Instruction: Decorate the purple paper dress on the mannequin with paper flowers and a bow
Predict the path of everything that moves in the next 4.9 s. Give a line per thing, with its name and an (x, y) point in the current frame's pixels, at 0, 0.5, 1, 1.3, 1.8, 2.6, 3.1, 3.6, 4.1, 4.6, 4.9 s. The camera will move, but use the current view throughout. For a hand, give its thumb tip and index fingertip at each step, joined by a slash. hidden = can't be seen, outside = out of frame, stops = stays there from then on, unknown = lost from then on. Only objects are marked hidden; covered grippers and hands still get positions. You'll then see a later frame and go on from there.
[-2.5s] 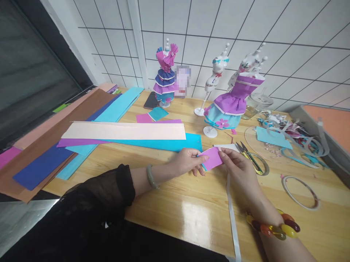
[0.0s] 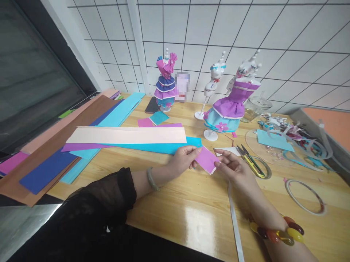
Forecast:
left hand: (202, 148)/(202, 156) (205, 153)/(205, 156) (206, 155)/(200, 141) (210, 162)/(211, 150) (209, 162)/(210, 158) (207, 158)/(207, 153) (207, 156)/(208, 150) (206, 156)/(209, 152) (206, 157)/(209, 152) (206, 157)/(206, 146) (205, 158)/(206, 146)
right hand: (215, 162)/(214, 151) (215, 161)/(216, 151) (214, 162)/(216, 163) (215, 161)/(214, 158) (215, 162)/(211, 157) (216, 162)/(213, 156) (214, 163)/(211, 158) (213, 165)/(211, 157) (214, 164)/(211, 162) (212, 167)/(209, 165) (212, 167)/(208, 165)

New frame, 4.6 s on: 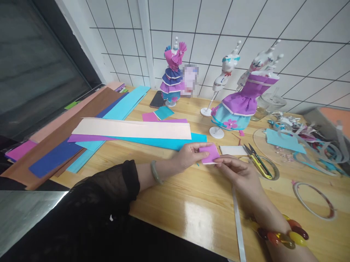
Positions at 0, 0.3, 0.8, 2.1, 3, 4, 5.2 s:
small stack of purple and teal paper: (209, 154) (209, 153) (208, 152) (213, 154) (214, 154) (215, 154) (217, 152)
left hand: (212, 155)/(212, 143) (211, 155)/(212, 143) (210, 155)/(211, 142) (214, 157)/(213, 144) (216, 160)/(218, 151) (214, 158)/(215, 155) (214, 157)/(214, 155)
right hand: (218, 164)/(214, 162) (217, 164)/(214, 163) (217, 165)/(213, 163) (220, 161)/(218, 157) (221, 160)/(219, 156) (221, 161)/(218, 155) (222, 161)/(222, 157)

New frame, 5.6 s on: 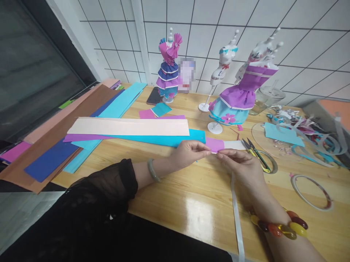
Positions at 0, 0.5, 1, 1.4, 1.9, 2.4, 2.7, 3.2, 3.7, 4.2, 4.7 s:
left hand: (212, 154)/(210, 151) (211, 153)/(209, 152) (212, 154)/(212, 150) (210, 153)/(211, 152) (210, 153)/(212, 153) (210, 152)/(209, 150) (210, 152)/(209, 150) (211, 153)/(209, 151) (212, 155)/(216, 147) (210, 154)/(212, 150) (209, 153)/(211, 151)

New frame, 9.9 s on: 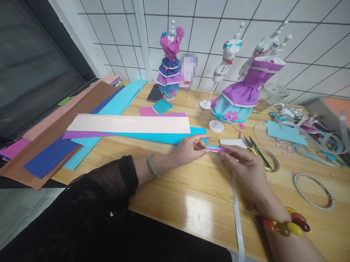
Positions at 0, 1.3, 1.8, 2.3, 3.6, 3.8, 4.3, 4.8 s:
left hand: (211, 152)/(211, 138) (212, 151)/(212, 144) (210, 151)/(211, 144) (210, 151)/(211, 148) (211, 154)/(211, 151) (211, 156)/(214, 149) (211, 156)/(211, 155) (215, 155)/(213, 156)
right hand: (222, 155)/(220, 146) (222, 155)/(217, 150) (221, 155)/(217, 150) (222, 155)/(217, 152) (222, 157)/(217, 154) (222, 157)/(217, 154) (222, 159)/(215, 156) (224, 160)/(218, 157)

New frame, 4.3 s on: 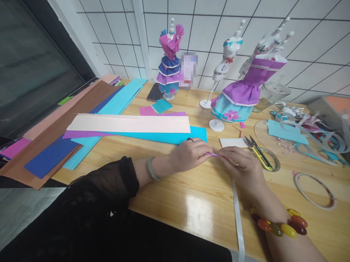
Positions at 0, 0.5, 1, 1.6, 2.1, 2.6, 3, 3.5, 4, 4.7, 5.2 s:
left hand: (211, 155)/(211, 155) (215, 154)/(213, 155) (216, 156)/(213, 158) (213, 155)/(214, 152) (216, 156)/(215, 151) (217, 156)/(214, 152) (216, 156)/(214, 154) (215, 157)/(214, 151) (214, 150)/(212, 151) (216, 154)/(212, 148) (213, 152)/(209, 142)
right hand: (222, 159)/(215, 156) (225, 160)/(218, 157) (225, 161)/(218, 158) (226, 160)/(220, 157) (223, 158)/(222, 141) (221, 155)/(218, 145) (220, 156)/(217, 146) (220, 156)/(218, 157) (216, 160)/(216, 150) (218, 155)/(217, 157) (218, 156)/(224, 150)

